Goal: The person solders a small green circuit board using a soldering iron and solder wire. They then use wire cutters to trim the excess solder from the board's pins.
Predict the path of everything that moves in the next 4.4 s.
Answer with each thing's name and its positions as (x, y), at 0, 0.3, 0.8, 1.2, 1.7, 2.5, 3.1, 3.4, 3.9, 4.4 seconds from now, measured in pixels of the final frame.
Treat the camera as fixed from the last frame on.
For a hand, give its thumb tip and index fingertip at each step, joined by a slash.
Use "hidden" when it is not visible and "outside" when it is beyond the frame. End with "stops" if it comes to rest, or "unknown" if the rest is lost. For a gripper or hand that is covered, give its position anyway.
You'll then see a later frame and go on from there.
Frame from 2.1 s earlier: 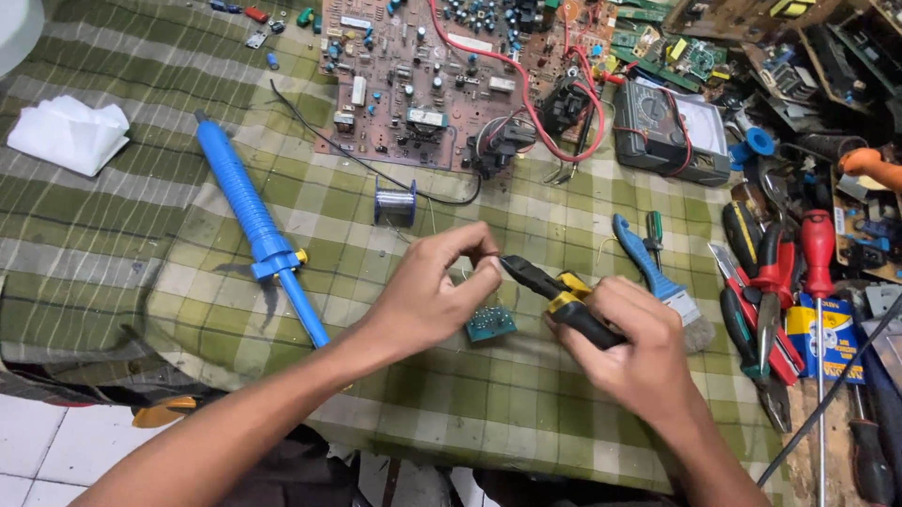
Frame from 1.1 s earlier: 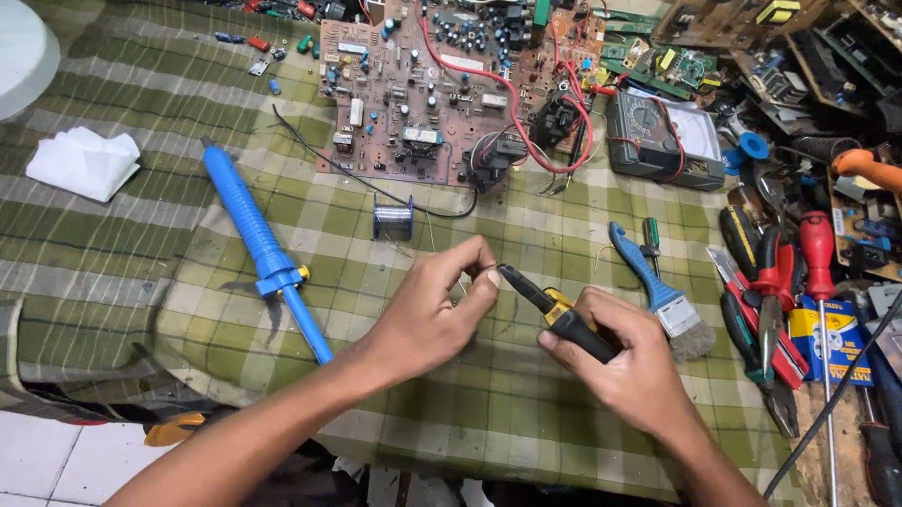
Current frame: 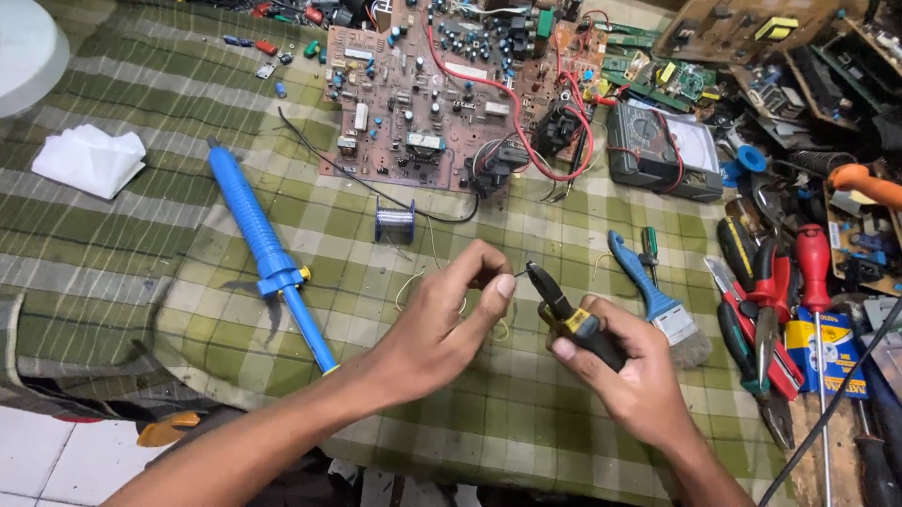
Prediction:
yellow and black wire cutters: (569, 315) (563, 314) (558, 314) (561, 313) (567, 309) (571, 318) (573, 333) (572, 333) (574, 337) (589, 298)
thin black wire: (519, 273) (519, 272) (512, 278) hidden hidden hidden hidden hidden (528, 296) (532, 308)
left hand: (508, 283)/(505, 295) (510, 283)/(507, 292) (506, 284)/(504, 290) (507, 283)/(504, 289) (508, 285)/(502, 294) (514, 298)/(488, 328) (524, 309)/(503, 334) (521, 305)/(510, 315) (522, 307)/(515, 309) (520, 318)/(521, 321)
right hand: (556, 343)/(566, 351) (551, 342)/(563, 352) (545, 341)/(579, 356) (545, 339)/(591, 355) (562, 327)/(591, 341) (563, 336)/(595, 353) (562, 362)/(586, 373) (555, 360)/(599, 377) (560, 364)/(580, 376) (581, 331)/(620, 343)

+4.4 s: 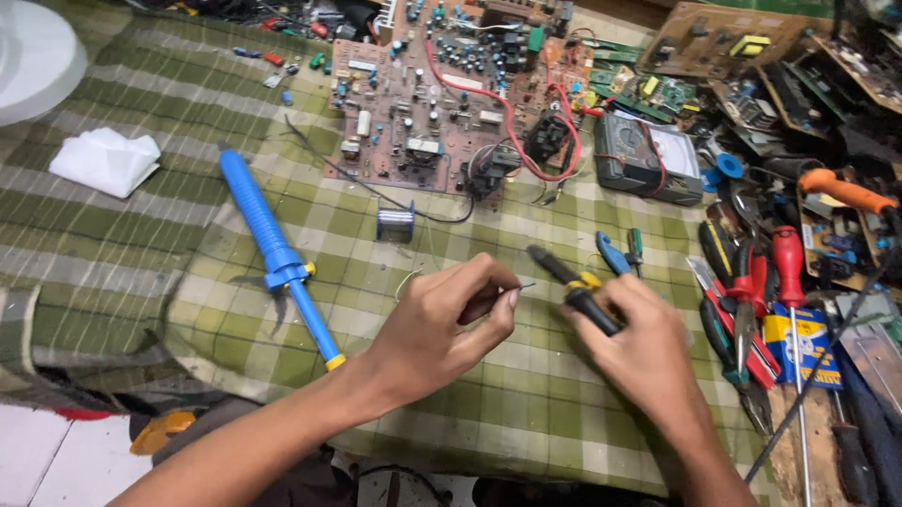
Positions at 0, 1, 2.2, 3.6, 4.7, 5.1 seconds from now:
yellow and black wire cutters: (576, 287) (559, 306) stops
thin black wire: (523, 287) (553, 344) (559, 373) hidden (566, 368) (564, 347)
left hand: (513, 296)/(513, 299) (542, 349)/(520, 374) (546, 377)/(528, 403) (557, 403)/(524, 420) (553, 367)/(546, 366) (553, 354)/(548, 356)
right hand: (569, 318)/(605, 328) (559, 349)/(567, 347) (563, 373)/(571, 378) (588, 415)/(577, 380) (569, 366)/(577, 359) (589, 340)/(585, 326)

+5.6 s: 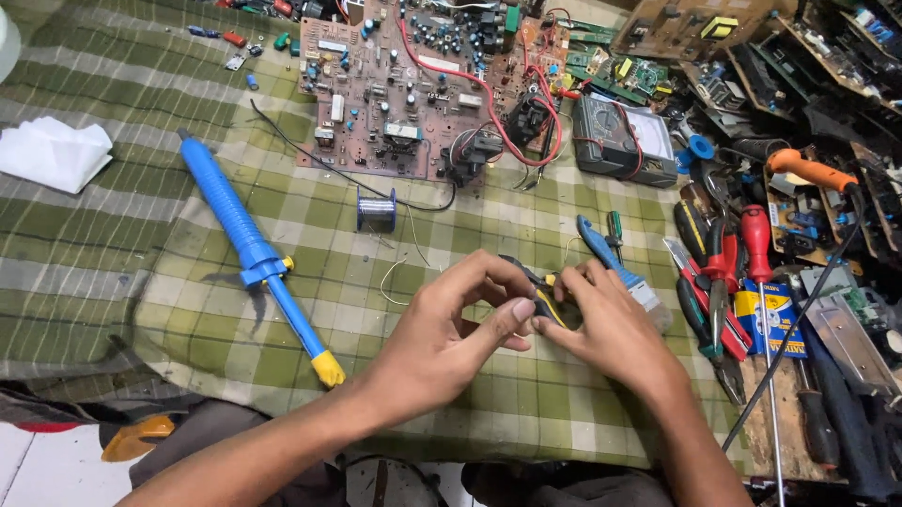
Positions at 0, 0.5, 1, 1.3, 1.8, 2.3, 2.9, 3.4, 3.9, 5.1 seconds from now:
yellow and black wire cutters: (543, 292) (591, 312) (570, 308) (570, 306) (569, 310) (571, 313) (567, 311) (568, 310) (570, 312) (562, 311)
thin black wire: (533, 297) (508, 262) (511, 272) (511, 277) (508, 280) (510, 281) (508, 280) hidden hidden hidden
left hand: (530, 309)/(533, 297) (511, 285)/(502, 280) (511, 289)/(500, 286) (512, 293)/(504, 286) (508, 293)/(504, 291) (508, 289)/(506, 290) (504, 289)/(497, 292) stops
right hand: (539, 325)/(560, 306) (599, 343)/(608, 323) (568, 338)/(599, 339) (565, 337)/(598, 335) (562, 342)/(596, 340) (567, 346)/(601, 345) (564, 343)/(594, 337) (561, 346)/(595, 341) (563, 344)/(598, 343) (559, 345)/(589, 341)

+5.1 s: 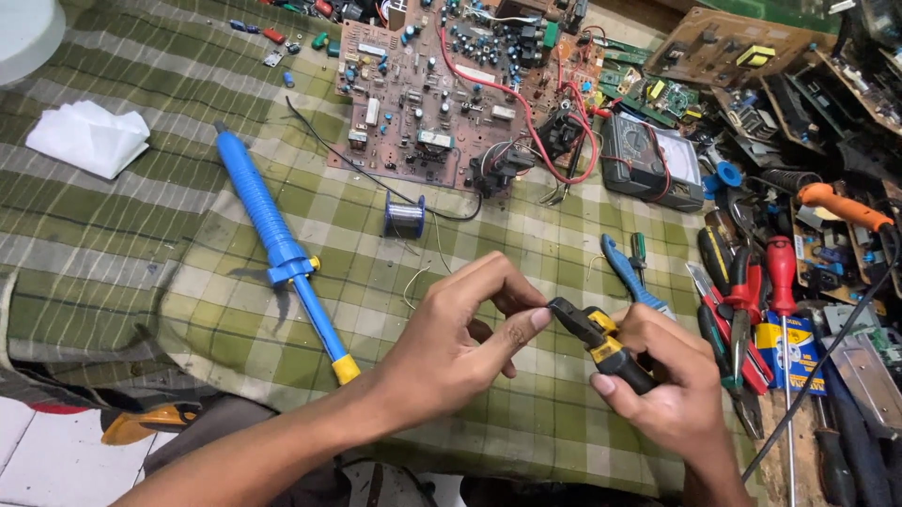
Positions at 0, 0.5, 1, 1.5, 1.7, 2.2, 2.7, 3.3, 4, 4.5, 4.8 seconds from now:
yellow and black wire cutters: (599, 338) (597, 328) (592, 330) (579, 332) (581, 339) (586, 340) (764, 273) (586, 309) stops
thin black wire: hidden hidden (538, 289) (533, 282) (535, 293) (545, 290) (555, 318) (566, 346) (569, 351) stops
left hand: (548, 316)/(537, 318) (534, 311)/(521, 323) (539, 301)/(520, 314) (536, 297)/(515, 313) (537, 307)/(516, 319) (542, 307)/(534, 322) (527, 325)/(514, 339) (560, 356)/(542, 349) (550, 353)/(539, 355) (555, 354)/(537, 352) (545, 349)/(532, 351)
right hand: (595, 373)/(624, 370) (587, 358)/(626, 361) (586, 359)/(611, 363) (593, 361)/(590, 368) (581, 373)/(599, 375) (586, 376)/(598, 367) (729, 293)/(744, 303) (582, 359)/(604, 331) (588, 341)/(574, 362) (584, 346)/(580, 345) (608, 341)/(596, 351)

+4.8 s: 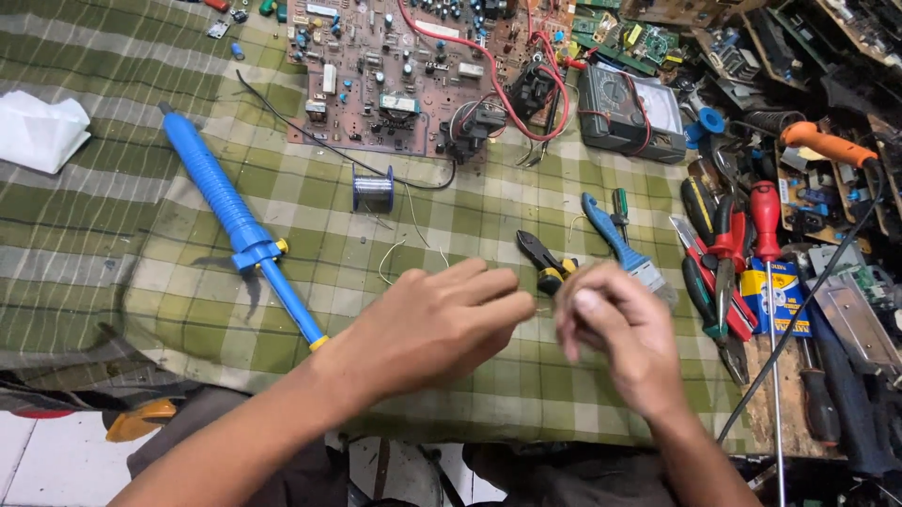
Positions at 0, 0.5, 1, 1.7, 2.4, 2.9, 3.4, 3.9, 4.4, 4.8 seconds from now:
thin black wire: (541, 311) (539, 317) (535, 318) (537, 323) (532, 326) (535, 316) (530, 321) (534, 326) (538, 331) (531, 299)
left hand: (514, 313)/(499, 317) (521, 322)/(500, 324) (518, 317)/(500, 318) (520, 321)/(500, 323) (526, 328)/(508, 321) (525, 311)/(504, 311) (526, 317)/(509, 315) (519, 315)/(510, 335) (531, 319)/(500, 324) (511, 297)/(506, 295)
right hand: (578, 300)/(568, 312) (548, 327)/(551, 317) (545, 320)/(549, 311) (545, 326)/(547, 318) (544, 330)/(549, 319) (560, 316)/(560, 299) (541, 322)/(544, 313) (550, 318)/(543, 341) (552, 325)/(551, 321) (547, 310)/(579, 283)

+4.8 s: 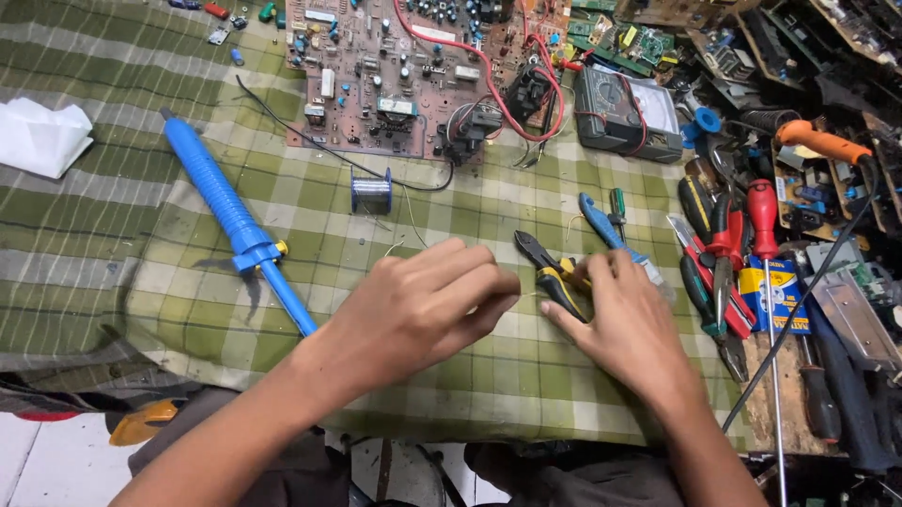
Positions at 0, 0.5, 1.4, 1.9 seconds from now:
yellow and black wire cutters: (554, 275) (610, 271) (570, 301) (570, 304)
thin black wire: (527, 294) (526, 271) (526, 276) (522, 279)
left hand: (508, 292)/(502, 291) (502, 283)/(517, 273) (499, 287)/(514, 278) (501, 287)/(510, 279)
right hand: (545, 307)/(578, 281) (631, 296)/(614, 284) (551, 340)/(579, 319) (549, 336)/(579, 321)

